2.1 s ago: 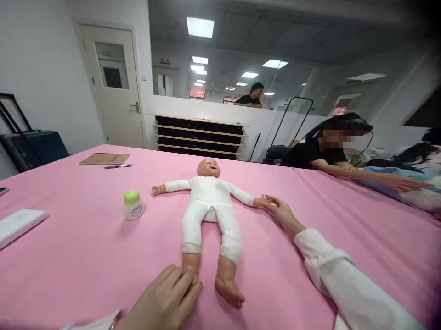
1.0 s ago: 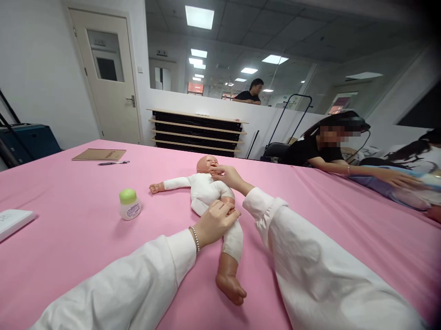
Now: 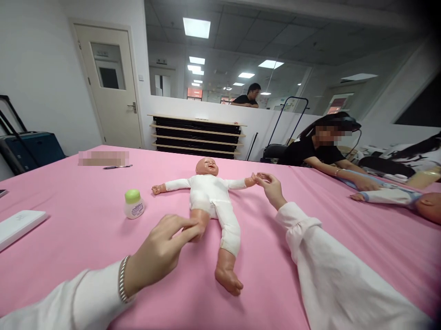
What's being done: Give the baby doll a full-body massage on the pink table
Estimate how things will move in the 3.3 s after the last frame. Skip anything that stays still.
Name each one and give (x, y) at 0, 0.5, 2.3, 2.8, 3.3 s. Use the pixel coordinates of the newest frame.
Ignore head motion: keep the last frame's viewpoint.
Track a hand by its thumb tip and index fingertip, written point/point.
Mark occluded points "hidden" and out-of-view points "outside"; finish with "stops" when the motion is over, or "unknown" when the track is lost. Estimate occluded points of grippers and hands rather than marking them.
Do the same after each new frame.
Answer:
left hand: (186, 233)/(204, 231) (225, 209)/(235, 213) (231, 216)/(240, 221) (165, 273)/(185, 271) (165, 285)/(180, 268)
right hand: (255, 177)/(258, 174) (208, 180)/(204, 177) unknown

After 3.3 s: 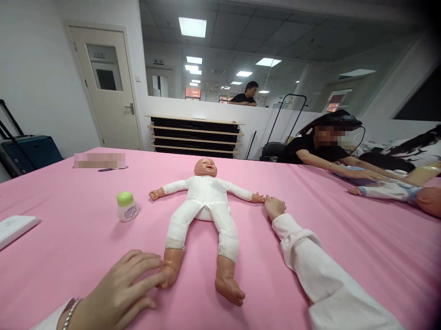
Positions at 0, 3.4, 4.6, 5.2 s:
left hand: (153, 291)/(170, 272) (221, 184)/(223, 178) (168, 176)/(167, 175) (176, 174)/(176, 172)
right hand: (266, 196)/(267, 199) (260, 191)/(260, 190) (167, 174)/(161, 173) (176, 168)/(175, 173)

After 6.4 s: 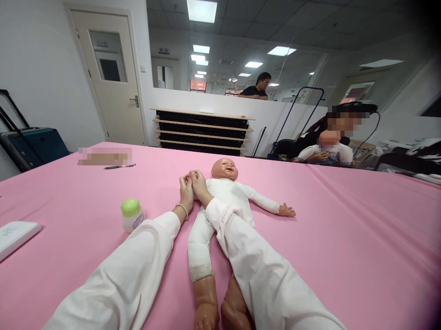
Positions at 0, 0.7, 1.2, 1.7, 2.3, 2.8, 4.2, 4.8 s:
baby doll with plain white cloth body: (227, 199) (225, 201) (230, 209) (245, 221) (236, 218) (236, 218) (234, 215) (238, 221)
right hand: (188, 171)/(187, 172) (182, 200)/(177, 191) outside/(196, 314) (222, 291)/(210, 277) (217, 269)/(205, 259) (210, 289)/(199, 249) outside/(256, 289) outside

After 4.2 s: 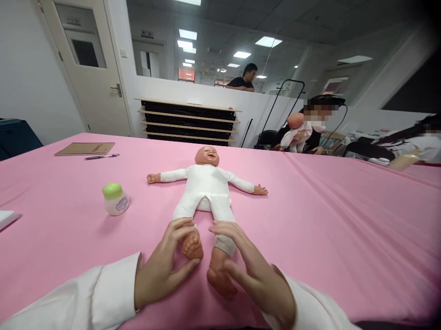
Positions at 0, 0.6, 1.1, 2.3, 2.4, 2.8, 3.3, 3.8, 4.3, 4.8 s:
baby doll with plain white cloth body: (206, 187) (209, 191) (206, 193) (214, 195) stops
left hand: (193, 255)/(197, 230) (187, 276)/(199, 232) (264, 240)/(267, 212) (266, 265)/(273, 250) (268, 273)/(272, 244) (258, 247)/(261, 238) (265, 265)/(268, 240) (265, 265)/(269, 239) (258, 244)/(259, 241) (267, 268)/(272, 242)
right hand: (230, 269)/(218, 239) (227, 297)/(233, 282) (260, 290)/(259, 273) (267, 258)/(262, 236) (271, 252)/(262, 233) (256, 260)/(263, 231) (272, 258)/(265, 231) (266, 254)/(264, 233) (251, 262)/(257, 234) (278, 254)/(266, 233)

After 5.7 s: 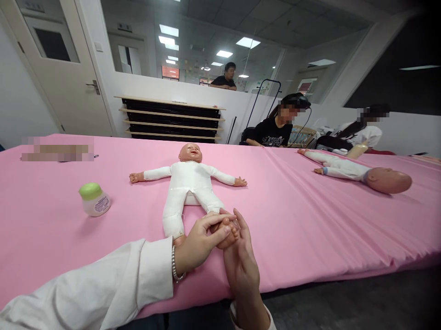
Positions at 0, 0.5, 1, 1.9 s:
left hand: (231, 226)/(238, 216) (236, 246)/(242, 219) (235, 268)/(237, 269) (171, 166)/(168, 161)
right hand: (241, 234)/(234, 211) (242, 226)/(238, 213) (244, 233)/(239, 226) (211, 172)/(208, 171)

